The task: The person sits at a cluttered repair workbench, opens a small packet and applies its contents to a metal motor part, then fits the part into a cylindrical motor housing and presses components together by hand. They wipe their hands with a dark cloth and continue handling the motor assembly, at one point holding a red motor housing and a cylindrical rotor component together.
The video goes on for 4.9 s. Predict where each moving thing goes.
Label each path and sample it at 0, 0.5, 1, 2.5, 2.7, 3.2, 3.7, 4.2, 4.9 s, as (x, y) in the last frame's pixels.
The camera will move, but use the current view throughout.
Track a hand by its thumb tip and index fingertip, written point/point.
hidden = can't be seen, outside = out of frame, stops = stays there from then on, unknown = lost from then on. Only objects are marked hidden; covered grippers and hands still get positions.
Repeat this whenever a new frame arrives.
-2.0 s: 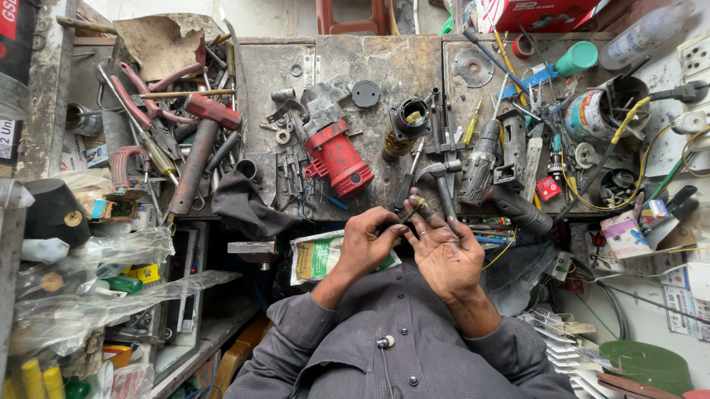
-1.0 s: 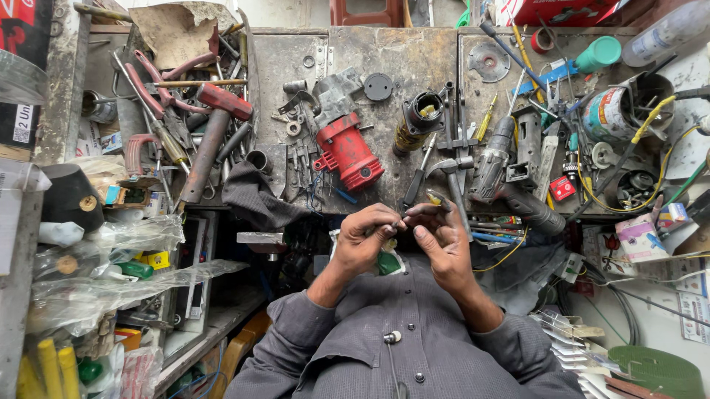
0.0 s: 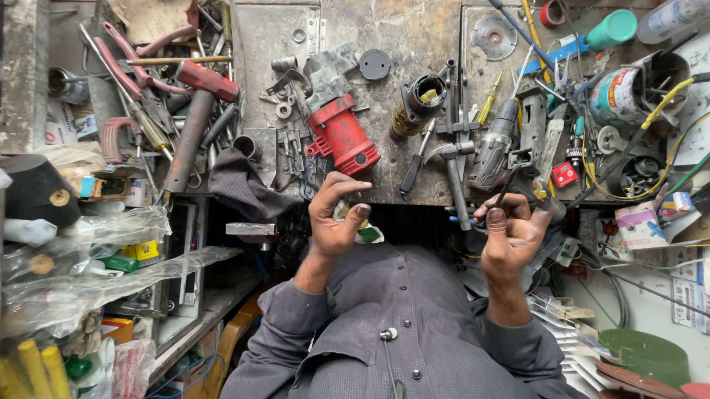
green and white grease packet: (359, 225) (399, 224) (406, 224) hidden hidden hidden hidden hidden hidden
thin dark applicator stick: (503, 195) (531, 193) (535, 203) hidden hidden hidden hidden hidden hidden
metal striker with cylindrical head: (447, 69) (447, 69) (447, 69) (447, 69) (447, 69) (447, 69) (449, 72) (450, 76) (455, 168)
left hand: (369, 207)/(366, 187) (473, 270)/(474, 263) (471, 273)/(479, 259) (394, 223)/(394, 209) (392, 225)/(393, 212) (380, 222)/(379, 209) (368, 221)/(368, 208) (375, 219)/(375, 206) (450, 196)/(446, 155)
right hand: (492, 209)/(534, 180) (516, 212)/(550, 196) (522, 221)/(559, 204) (501, 140)/(540, 116) (483, 134)/(520, 106) (441, 69)/(456, 32) (410, 85)/(441, 39) (437, 63)/(461, 46) (475, 164)/(448, 150)

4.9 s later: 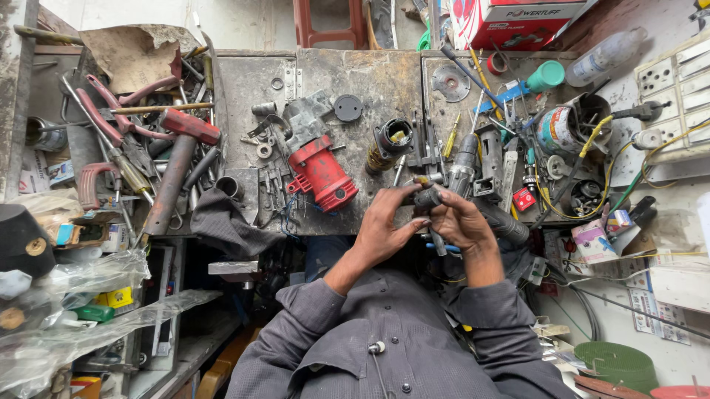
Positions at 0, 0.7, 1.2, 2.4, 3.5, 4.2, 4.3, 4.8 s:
metal striker with cylindrical head: (427, 198) (404, 233) (401, 240) (384, 226) (399, 232) stops
left hand: (424, 224)/(417, 187) (402, 247)/(399, 217) (401, 259)/(395, 223) (375, 228)/(385, 228) (379, 243)/(381, 239) stops
right hand: (444, 194)/(420, 182) (422, 228)/(394, 201) (420, 233)/(388, 210) (387, 247)/(402, 197) (402, 246)/(429, 203) (402, 244)/(420, 210) (403, 243)/(418, 208) (397, 242)/(418, 212)

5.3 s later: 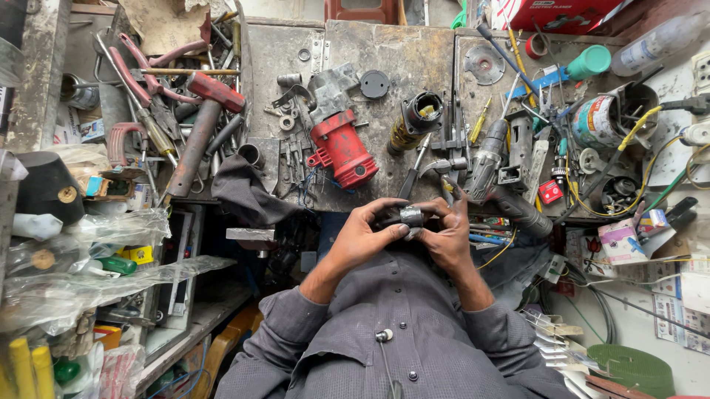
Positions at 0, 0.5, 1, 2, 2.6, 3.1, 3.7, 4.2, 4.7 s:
metal striker with cylindrical head: (406, 216) (400, 216) (400, 221) (410, 230) (403, 230) (406, 237) (409, 240) (416, 239) (403, 210)
left hand: (405, 230)/(408, 205) (402, 230)/(397, 203) (400, 237)/(398, 208) (403, 242)/(408, 216) (396, 244)/(401, 215) (398, 250)/(403, 222) (399, 252)/(407, 226) (397, 245)/(414, 231) (396, 222)/(397, 197)
right hand: (409, 229)/(442, 185) (411, 246)/(448, 184) (409, 269)/(414, 212) (429, 274)/(424, 218) (430, 293)/(414, 243) (441, 302)/(445, 252) (446, 291)/(451, 223) (468, 268)/(436, 209) (478, 203)/(408, 210)

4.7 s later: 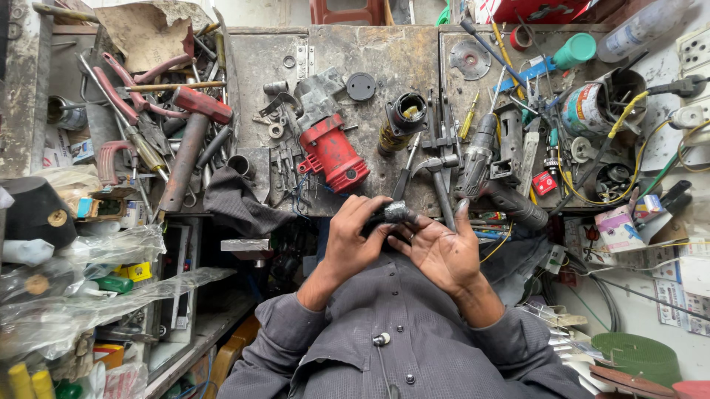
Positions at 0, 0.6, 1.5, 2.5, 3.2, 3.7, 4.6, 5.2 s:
left hand: (388, 225)/(387, 200) (397, 225)/(402, 221) (391, 212)/(399, 223) (395, 215)/(399, 213) (389, 211)/(396, 218) (398, 224)/(397, 209) (384, 204)/(396, 210) (383, 206)/(396, 212)
right hand: (469, 200)/(399, 211) (467, 233)/(406, 207) (406, 262)/(404, 225) (423, 258)/(408, 208) (407, 260)/(410, 216) (446, 236)/(414, 202) (395, 256)/(413, 205) (394, 251)/(407, 208)

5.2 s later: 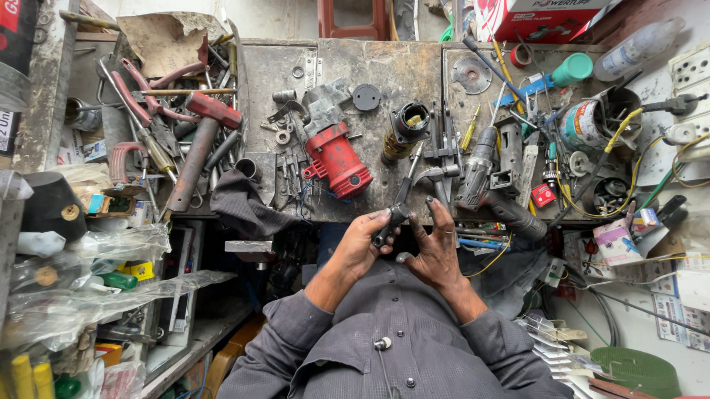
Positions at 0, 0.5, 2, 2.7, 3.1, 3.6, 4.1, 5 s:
metal striker with cylindrical head: (392, 221) (383, 217) (391, 190) (384, 188) hidden hidden hidden hidden
black and yellow cylindrical housing: (405, 129) (405, 129) (405, 129) (405, 129) (404, 128) (413, 129) (424, 139) (421, 147)
left hand: (386, 212)/(398, 219) (377, 213)/(385, 215) (396, 193)/(385, 177) (390, 211)/(382, 185) (416, 151)/(373, 100) (431, 142)/(409, 94) (440, 155)/(427, 104) (434, 162)/(431, 115)
right hand: (395, 257)/(409, 214) (420, 223)/(437, 196) (443, 215)/(455, 193) (451, 189)/(461, 171) (423, 144)/(424, 123) (439, 145)/(432, 129) (460, 158)/(451, 144) (444, 175)/(424, 150)

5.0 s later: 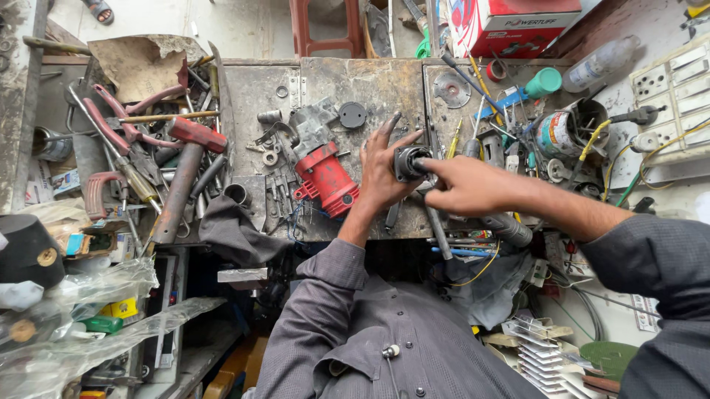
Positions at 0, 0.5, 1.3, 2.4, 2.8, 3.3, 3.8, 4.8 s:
black and yellow cylindrical housing: (412, 164) (417, 166) (410, 143) (409, 139) (412, 138) (411, 138) (406, 140) (402, 143)
left hand: (425, 179)/(421, 134) (427, 183)/(426, 139) (427, 165)/(419, 123) (428, 164)/(412, 122) (428, 163)/(411, 126) (425, 165)/(409, 125) stops
right hand: (437, 192)/(416, 169) (462, 174)/(422, 164) (459, 179)/(434, 144) (429, 141)/(427, 130) (442, 137)/(447, 134) (439, 167)/(419, 130) (438, 172)/(419, 148) (431, 163)/(405, 132)

